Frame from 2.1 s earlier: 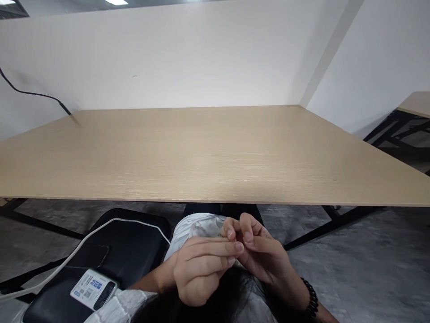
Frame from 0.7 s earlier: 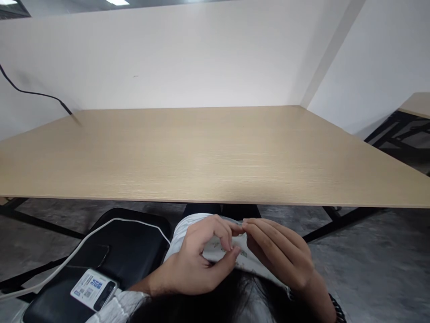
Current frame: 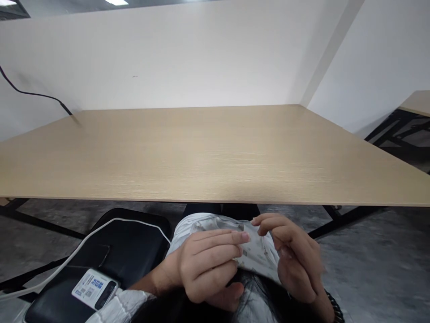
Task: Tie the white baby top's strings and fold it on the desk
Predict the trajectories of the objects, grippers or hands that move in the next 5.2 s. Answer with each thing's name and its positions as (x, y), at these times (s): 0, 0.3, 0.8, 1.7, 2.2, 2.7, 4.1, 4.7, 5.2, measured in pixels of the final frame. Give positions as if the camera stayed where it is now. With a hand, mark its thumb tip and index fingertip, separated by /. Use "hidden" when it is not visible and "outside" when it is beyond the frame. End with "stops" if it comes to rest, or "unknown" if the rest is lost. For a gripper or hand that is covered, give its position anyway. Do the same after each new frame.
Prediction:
left hand: (244, 289)/(237, 277) (239, 298)/(240, 278) (233, 299)/(239, 277) (231, 285)/(238, 269) (234, 276)/(246, 263) (208, 253)/(198, 227) (212, 240)/(198, 228) (213, 237)/(200, 231) (212, 241)/(201, 233)
right hand: (282, 247)/(275, 255) (261, 240)/(255, 238) (252, 248)/(242, 246) (254, 243)/(240, 240) (256, 222)/(250, 223) (258, 219)/(256, 233) (252, 243)/(265, 228) (257, 247)/(267, 228) (266, 248)/(268, 223)

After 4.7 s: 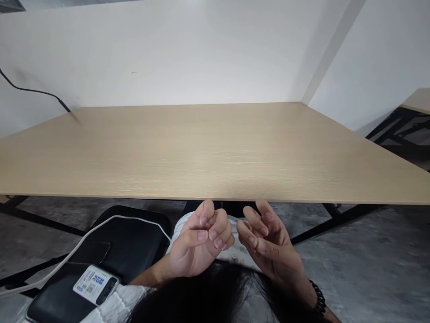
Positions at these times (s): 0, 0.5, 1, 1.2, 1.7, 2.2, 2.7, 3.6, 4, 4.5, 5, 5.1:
left hand: (213, 235)/(201, 229) (212, 239)/(201, 231) (213, 240)/(201, 232) (213, 240)/(201, 233) (218, 259)/(200, 232) (220, 260)/(200, 232) (220, 261)/(200, 233) (216, 256)/(200, 234) (225, 245)/(219, 236) (224, 226)/(231, 223) stops
right hand: (258, 245)/(268, 226) (267, 246)/(269, 221) (268, 250)/(272, 227) (269, 257)/(273, 226) (268, 260)/(276, 224) (264, 260)/(277, 228) (261, 262)/(275, 221) (278, 256)/(275, 222) (265, 253)/(263, 227) (243, 250)/(246, 236) (242, 252)/(246, 237) (240, 254)/(245, 239)

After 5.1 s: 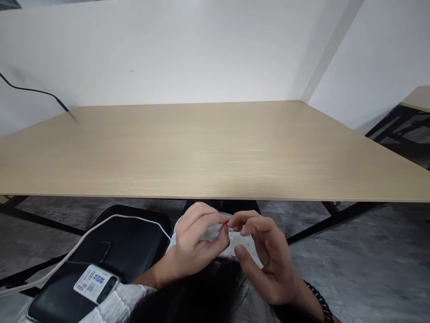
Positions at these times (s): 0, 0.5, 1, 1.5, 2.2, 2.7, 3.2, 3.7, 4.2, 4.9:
white patterned baby top: (233, 244) (233, 244) (232, 247) (231, 241) (240, 237) (235, 233) (234, 231) (230, 223) (240, 234) (243, 233)
left hand: (224, 225)/(232, 223) (214, 214)/(218, 218) (225, 232)/(216, 242) (230, 227)/(231, 224) (231, 238)/(236, 241) (230, 231)/(236, 232) (230, 231)/(233, 229) (205, 208)/(215, 210) (227, 229)/(233, 229) (231, 234)/(232, 229)
right hand: (240, 252)/(244, 237) (233, 240)/(232, 229) (239, 238)/(231, 237) (234, 221)/(232, 224) (246, 227)/(243, 224) (237, 232)/(238, 234) (235, 236)/(234, 238) (241, 235)/(240, 233) (244, 221)/(243, 225) (248, 220)/(248, 224)

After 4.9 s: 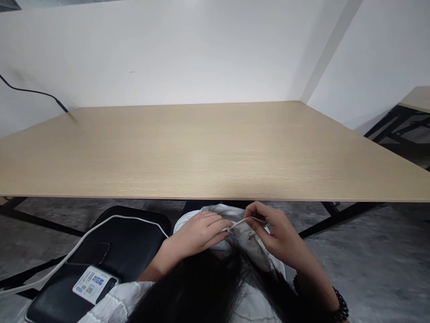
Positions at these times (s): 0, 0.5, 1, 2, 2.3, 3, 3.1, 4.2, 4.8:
white patterned baby top: (242, 233) (239, 236) (232, 232) (235, 240) (253, 210) (217, 173) stops
left hand: (230, 235)/(231, 229) (218, 254)/(229, 216) (210, 218)/(213, 220) (169, 256)/(168, 251) (170, 175)/(163, 177) (206, 158)/(198, 150) (202, 163)/(197, 157) (219, 150)/(212, 152) (219, 151)/(211, 155)
right hand: (248, 220)/(248, 224) (274, 223)/(261, 222) (250, 228)/(248, 227) (300, 225)/(291, 227) (336, 170)/(351, 174) (231, 157)/(242, 158) (235, 158)/(242, 157) (222, 149)/(219, 143) (219, 150)/(220, 143)

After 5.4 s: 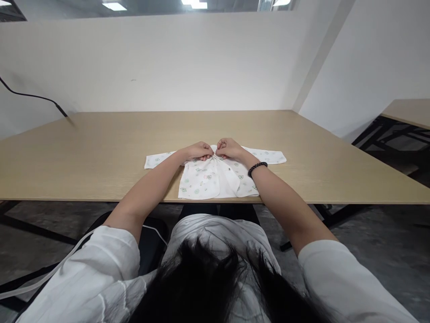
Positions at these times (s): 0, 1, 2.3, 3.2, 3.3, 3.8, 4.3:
left hand: (214, 157)/(210, 158) (215, 156)/(213, 155) (215, 168)/(215, 164) (214, 164)/(210, 165) (214, 165)/(211, 165) (214, 166)/(209, 162) (207, 176)/(213, 177)
right hand: (217, 158)/(219, 149) (216, 159)/(217, 153) (224, 165)/(223, 162) (219, 166)/(221, 165) (219, 166)/(221, 164) (219, 166)/(222, 163) (216, 176)/(220, 177)

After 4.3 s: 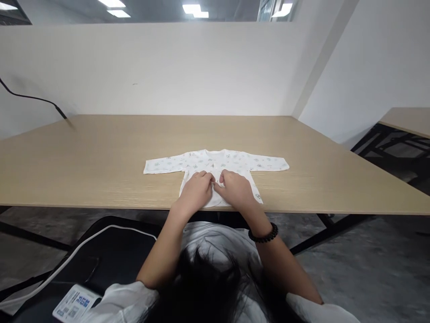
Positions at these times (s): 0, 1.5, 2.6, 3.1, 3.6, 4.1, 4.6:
left hand: (208, 183)/(214, 184) (215, 182)/(218, 185) (213, 184)/(214, 188) (220, 184)/(218, 189) (218, 188)/(218, 190) (218, 198)/(216, 188) (201, 244)/(209, 194)
right hand: (217, 183)/(221, 183) (224, 184)/(221, 183) (226, 183)/(227, 188) (225, 183)/(223, 186) (226, 182)/(226, 186) (231, 184)/(224, 183) (250, 218)/(239, 197)

